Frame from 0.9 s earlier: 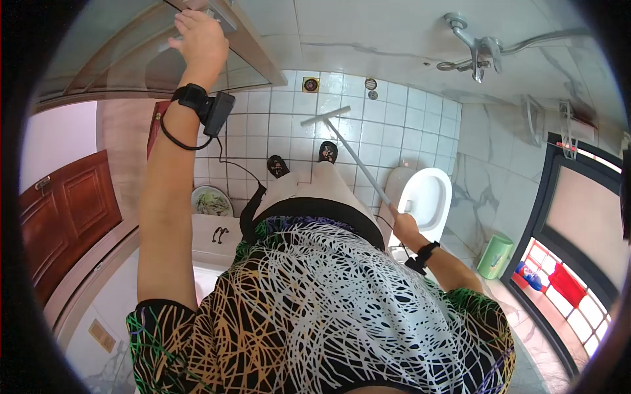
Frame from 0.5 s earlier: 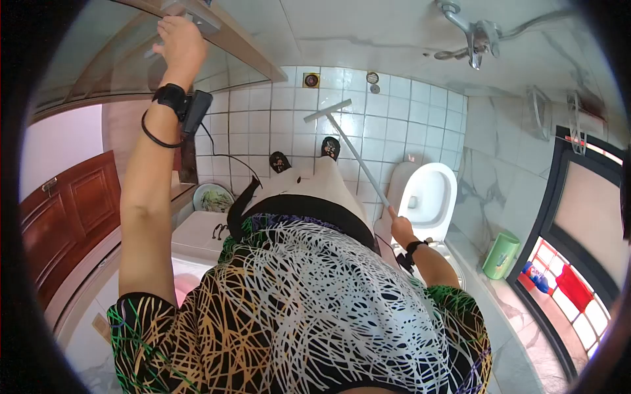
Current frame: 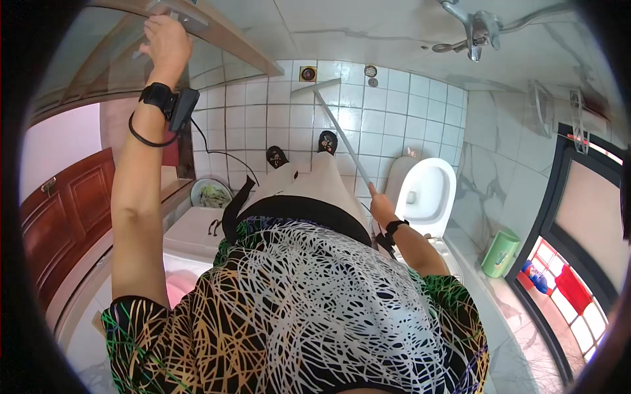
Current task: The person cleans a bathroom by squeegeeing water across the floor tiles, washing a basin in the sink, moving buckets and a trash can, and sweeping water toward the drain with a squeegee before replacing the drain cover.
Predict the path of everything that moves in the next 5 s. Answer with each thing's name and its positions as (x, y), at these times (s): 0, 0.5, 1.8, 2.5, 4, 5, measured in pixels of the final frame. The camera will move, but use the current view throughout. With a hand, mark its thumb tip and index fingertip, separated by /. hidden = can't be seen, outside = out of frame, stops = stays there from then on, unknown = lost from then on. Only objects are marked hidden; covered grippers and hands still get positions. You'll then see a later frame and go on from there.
long-handled floor squeegee: (344, 138) (340, 124) (355, 131) (365, 146) (396, 160) (354, 133)
beige-framed glass door: (123, 61) (118, 65) (159, 25) (146, 26) (133, 52) (289, 57)
left hand: (182, 31)/(154, 15) (186, 29)/(157, 14) (281, 55)/(274, 41) (285, 57)/(265, 53) (254, 70)/(238, 65) (367, 119)/(345, 102)
right hand: (379, 201)/(372, 184) (377, 184)/(372, 166) (345, 179)/(351, 172) (370, 178)/(369, 179) (404, 192)/(405, 200) (333, 98)/(327, 95)

